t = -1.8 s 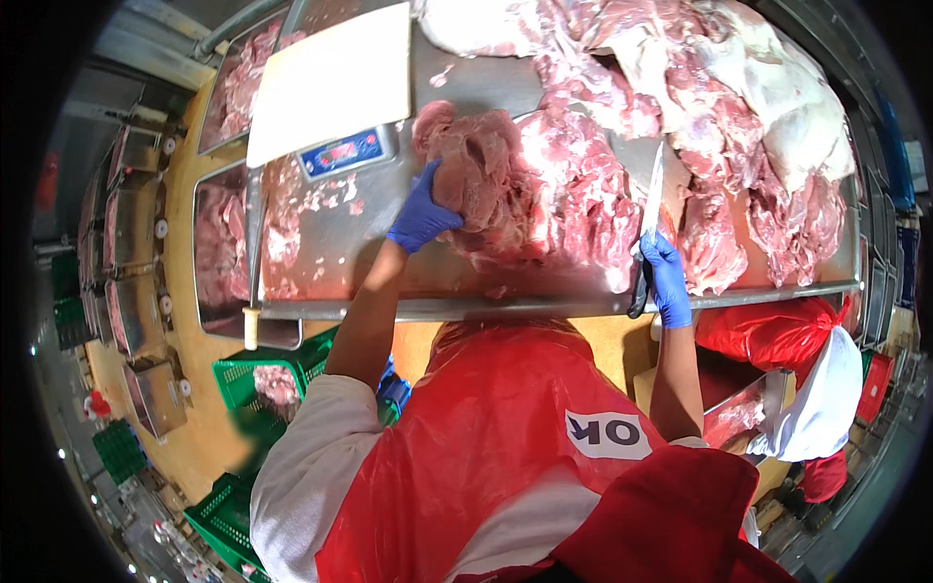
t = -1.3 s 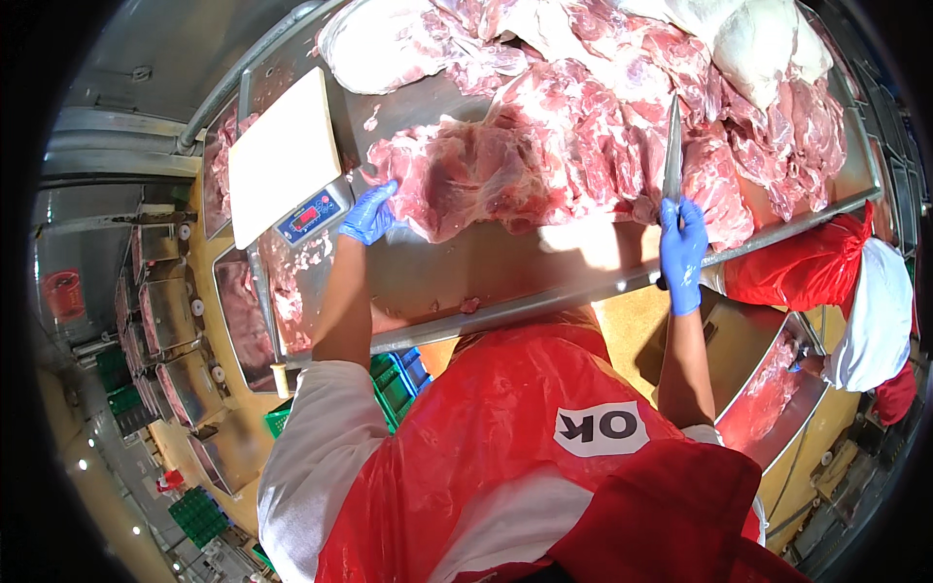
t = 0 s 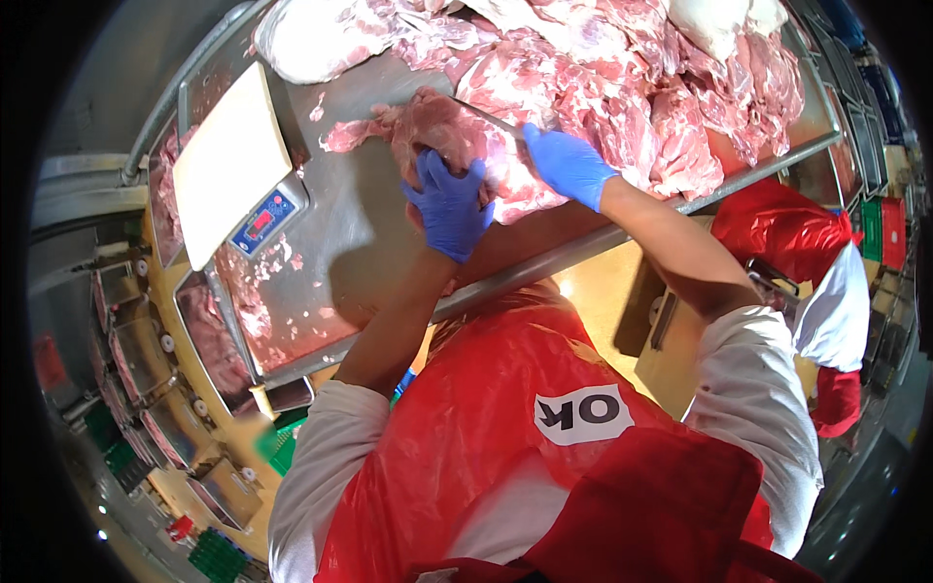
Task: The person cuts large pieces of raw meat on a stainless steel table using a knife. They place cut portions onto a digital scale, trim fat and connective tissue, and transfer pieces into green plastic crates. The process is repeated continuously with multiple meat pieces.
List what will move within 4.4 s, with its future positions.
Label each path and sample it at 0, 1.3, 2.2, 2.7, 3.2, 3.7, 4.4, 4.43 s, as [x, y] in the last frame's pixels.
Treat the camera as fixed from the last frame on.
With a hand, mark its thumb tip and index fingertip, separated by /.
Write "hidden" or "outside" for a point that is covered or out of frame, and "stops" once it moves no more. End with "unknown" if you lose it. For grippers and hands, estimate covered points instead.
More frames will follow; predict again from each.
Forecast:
black-handled butcher knife: [510, 130] [508, 139] [504, 143] [515, 181] [514, 251] [486, 153] [465, 81] [469, 80]
pink boneless meat portion: [442, 146] [418, 128] [398, 140] [396, 144] [388, 122] [396, 138] [380, 138] [382, 139]
left hand: [491, 196]/[482, 161] [450, 156]/[433, 135] [427, 170]/[408, 155] [429, 173]/[416, 156] [389, 151]/[380, 152] [391, 165]/[383, 168] [418, 196]/[403, 156] [411, 206]/[402, 167]
right hand: [538, 151]/[539, 139] [518, 177]/[527, 176] [514, 161]/[518, 154] [506, 194]/[518, 182] [518, 258]/[523, 248] [477, 167]/[486, 164] [459, 81]/[461, 85] [456, 80]/[458, 85]

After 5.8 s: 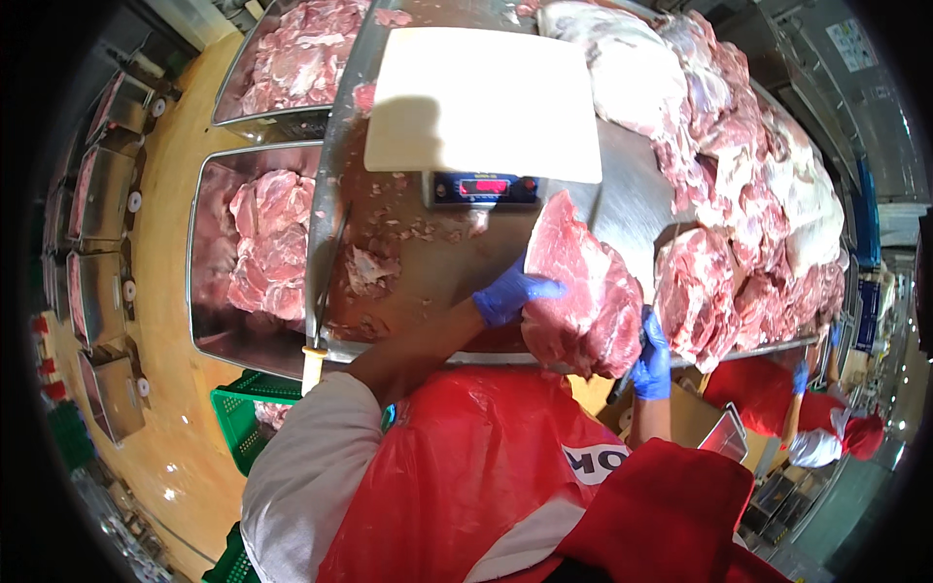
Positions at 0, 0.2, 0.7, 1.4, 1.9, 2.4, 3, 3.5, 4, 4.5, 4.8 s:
black-handled butcher knife: [643, 328] [677, 240] [557, 16] [525, 26] [530, 23] [545, 11] [612, 52] [579, 155] [535, 159] [573, 122] [546, 101]
pink boneless meat portion: [583, 296] [584, 225] [504, 88] [517, 89] [506, 88] [507, 74] [518, 100] [501, 103] [484, 86] [495, 81] [492, 85]
left hand: [562, 288]/[569, 247] [534, 232]/[547, 208] [457, 98]/[437, 73] [500, 144]/[465, 97] [470, 123]/[453, 82] [495, 133]/[474, 98] [506, 78]/[503, 16] [542, 55]/[522, 29] [521, 10]/[529, 14] [477, 21]/[468, 4] [446, 41]/[449, 19]
right hand: [651, 317]/[637, 297] [677, 252]/[666, 225] [547, 9]/[538, 14] [517, 35]/[528, 37] [514, 20]/[524, 21] [530, 3]/[532, 17] [606, 41]/[589, 46] [576, 148]/[562, 151] [538, 155]/[525, 163] [568, 144]/[569, 143] [550, 123]/[551, 118]

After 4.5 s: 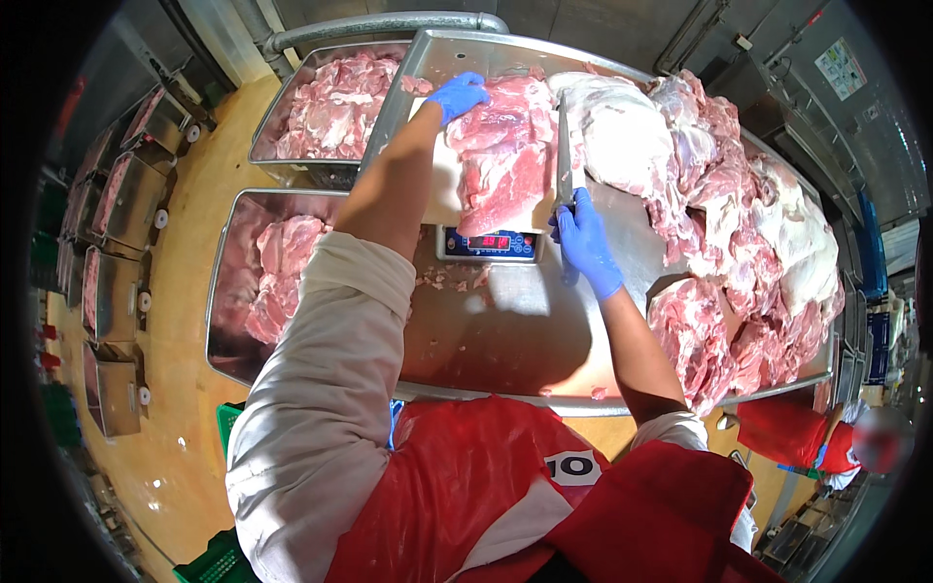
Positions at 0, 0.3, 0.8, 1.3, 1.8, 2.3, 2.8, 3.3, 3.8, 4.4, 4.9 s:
black-handled butcher knife: [566, 187] [543, 169] [507, 157] [497, 167] [580, 240] [483, 169] [539, 228] [571, 225] [546, 212] [584, 190] [585, 177]
pink boneless meat portion: [506, 150] [503, 154] [507, 142] [511, 146] [511, 147] [509, 139] [509, 139] [509, 139] [511, 143] [525, 145] [524, 154]
wedge-shaped meat offcut: hidden hidden hidden hidden [483, 209] [478, 204] [443, 221] [349, 63] hidden hidden hidden
left hand: [489, 96]/[482, 79] [463, 113]/[466, 93] [498, 211]/[484, 188] [498, 216]/[484, 202] [455, 221]/[454, 217] [478, 216]/[478, 186] [458, 235]/[429, 208] [346, 83]/[328, 57] [520, 85]/[517, 96] [525, 142]/[524, 101] [526, 125]/[521, 93]
right hand: [562, 206]/[563, 205] [546, 188]/[548, 184] [522, 178]/[530, 168] [529, 188]/[528, 175] [600, 255]/[604, 248] [498, 184]/[506, 175] [554, 250]/[563, 239] [563, 237]/[559, 251] [545, 209]/[540, 206] [582, 179]/[573, 179] [583, 172]/[576, 182]

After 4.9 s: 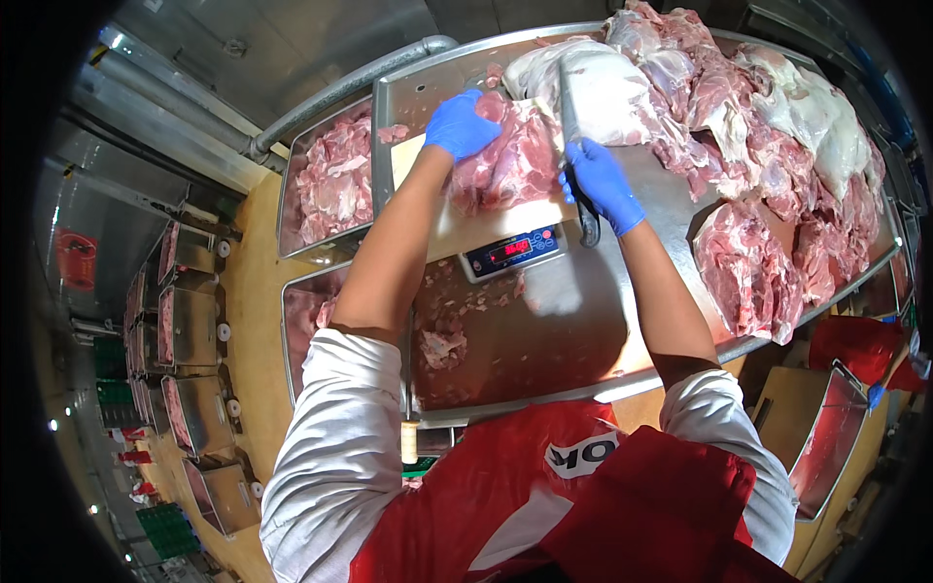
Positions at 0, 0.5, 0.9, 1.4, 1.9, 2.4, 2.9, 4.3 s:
black-handled butcher knife: [571, 150] [524, 123] [523, 170] [500, 216] [479, 162] [529, 239] [469, 203] [438, 208]
pink boneless meat portion: [504, 154] [489, 159] [485, 159] [482, 167] stops
thick dark pink meat chunk: hidden hidden hidden [447, 187] [429, 179] [409, 208] [403, 227] [313, 186]
left hand: [494, 127]/[477, 99] [468, 126]/[465, 107] [467, 129]/[464, 105] [446, 147]/[447, 131] [409, 182]/[399, 151] [376, 204]/[370, 186] [380, 230]/[374, 210] [275, 192]/[274, 170]
right hand: [567, 146]/[566, 159] [513, 127]/[520, 143] [489, 156]/[502, 167] [482, 211]/[490, 200] [470, 170]/[481, 171] [560, 257]/[555, 243] [487, 223]/[484, 210] [456, 232]/[462, 227]

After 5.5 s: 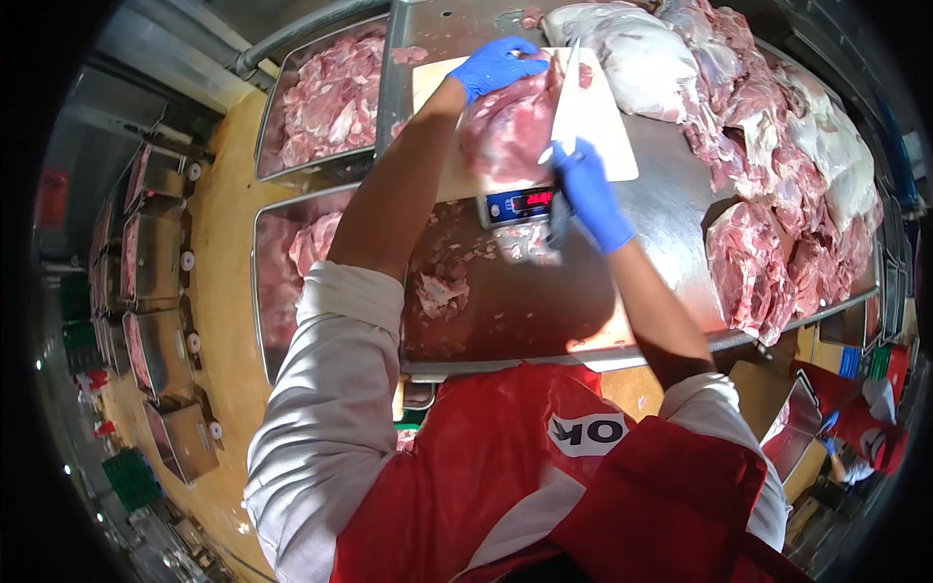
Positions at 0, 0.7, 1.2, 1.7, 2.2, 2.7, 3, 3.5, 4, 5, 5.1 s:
black-handled butcher knife: [561, 146] [605, 77] [601, 137] [563, 167] [540, 161] [498, 131] [557, 177] [609, 206] [645, 181] [508, 117] [505, 120]
pink boneless meat portion: [513, 125] [549, 105] [529, 117] [528, 110] [524, 106] [524, 106] [524, 106] [524, 106] [524, 106] [542, 95] [544, 93]
fatty meat strip: hidden hidden hidden [508, 152] [504, 160] [485, 166] [441, 182] [301, 179] hidden hidden hidden
left hand: [549, 69]/[531, 53] [519, 155]/[481, 98] [456, 83]/[501, 47] [524, 168]/[507, 170] [491, 157]/[480, 152] [471, 169]/[467, 155] [411, 165]/[410, 154] [272, 141]/[283, 133] [424, 34]/[427, 28] [510, 157]/[489, 137] [513, 158]/[493, 139]
right hand: [575, 126]/[567, 136] [595, 73]/[589, 79] [593, 135]/[583, 135] [582, 188]/[584, 174] [553, 176]/[555, 167] [518, 151]/[519, 138] [579, 196]/[579, 183] [610, 226]/[618, 226] [636, 191]/[632, 201] [530, 125]/[535, 116] [525, 136]/[527, 123]

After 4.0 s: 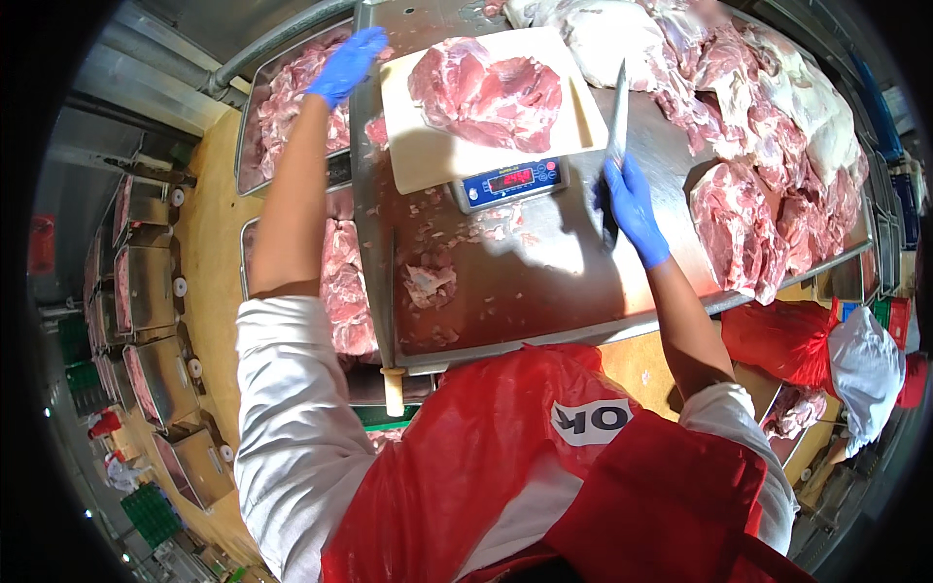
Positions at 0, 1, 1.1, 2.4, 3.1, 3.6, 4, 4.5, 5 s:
black-handled butcher knife: [615, 152] [470, 106] [468, 109] [470, 106] [499, 111] [473, 109] [487, 127] [613, 180] [504, 133]
pink boneless meat portion: [485, 93] [500, 82] [501, 79] [519, 70] [509, 78] [501, 77] [503, 98] [493, 83] [493, 83]
left hand: [381, 38]/[384, 33] [478, 145]/[455, 129] [480, 146]/[459, 130] [486, 98]/[511, 85] [495, 98]/[506, 93] [495, 102]/[515, 87] [506, 106]/[525, 89] [463, 81]/[449, 49] [478, 172]/[462, 155]
right hand: [607, 163]/[605, 173] [492, 110]/[496, 101] [489, 122]/[489, 109] [495, 120]/[490, 105] [528, 129]/[521, 108] [499, 122]/[494, 112] [506, 142]/[497, 131] [624, 201]/[627, 188] [530, 152]/[524, 138]

